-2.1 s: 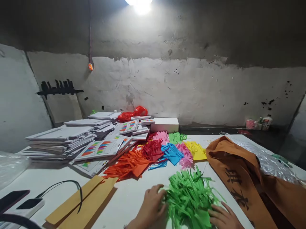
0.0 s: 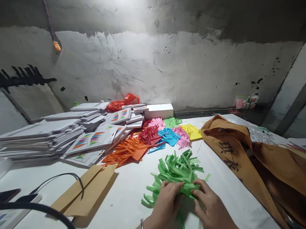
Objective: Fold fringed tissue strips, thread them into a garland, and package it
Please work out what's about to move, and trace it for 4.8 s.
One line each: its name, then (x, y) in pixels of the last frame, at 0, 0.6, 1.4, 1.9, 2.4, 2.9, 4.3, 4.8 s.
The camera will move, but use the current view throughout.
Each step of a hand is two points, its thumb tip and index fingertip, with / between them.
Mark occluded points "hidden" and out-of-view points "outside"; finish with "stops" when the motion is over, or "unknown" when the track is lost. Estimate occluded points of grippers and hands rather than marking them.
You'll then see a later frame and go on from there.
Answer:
green fringed tissue bundle: (175, 175) (171, 177) (164, 164) (186, 120) (205, 138) stops
green fringed tissue sheets: (185, 181) (188, 178) hidden hidden (270, 227) outside outside (207, 224)
left hand: (178, 195)/(185, 186) (184, 197)/(187, 195) (147, 152)/(150, 155) (192, 115)/(193, 117) outside/(269, 183) (176, 223)/(186, 187) outside/(195, 218) (151, 205)/(174, 195)
right hand: (198, 198)/(191, 196) (199, 185)/(200, 185) unknown

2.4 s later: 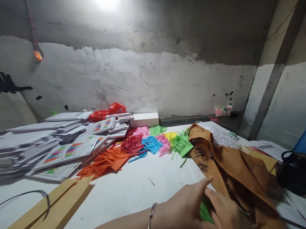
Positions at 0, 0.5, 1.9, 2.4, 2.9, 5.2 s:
green fringed tissue sheets: (206, 212) (159, 225) outside (158, 216) outside outside
left hand: outside/(211, 177) (128, 215)/(146, 187) outside/(158, 219) (114, 208)/(134, 195) outside outside

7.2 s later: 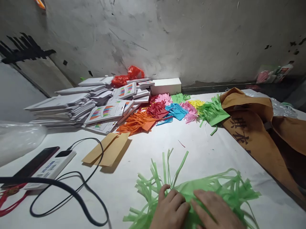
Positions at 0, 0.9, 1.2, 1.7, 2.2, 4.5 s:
left hand: (186, 204)/(188, 208) (177, 189)/(179, 195) (187, 197)/(188, 203) (186, 202)/(183, 208) (186, 201)/(184, 205) unknown
right hand: (207, 214)/(196, 204) (205, 186)/(207, 195) (203, 187)/(202, 185) (209, 202)/(204, 207) (205, 205)/(196, 203) unknown

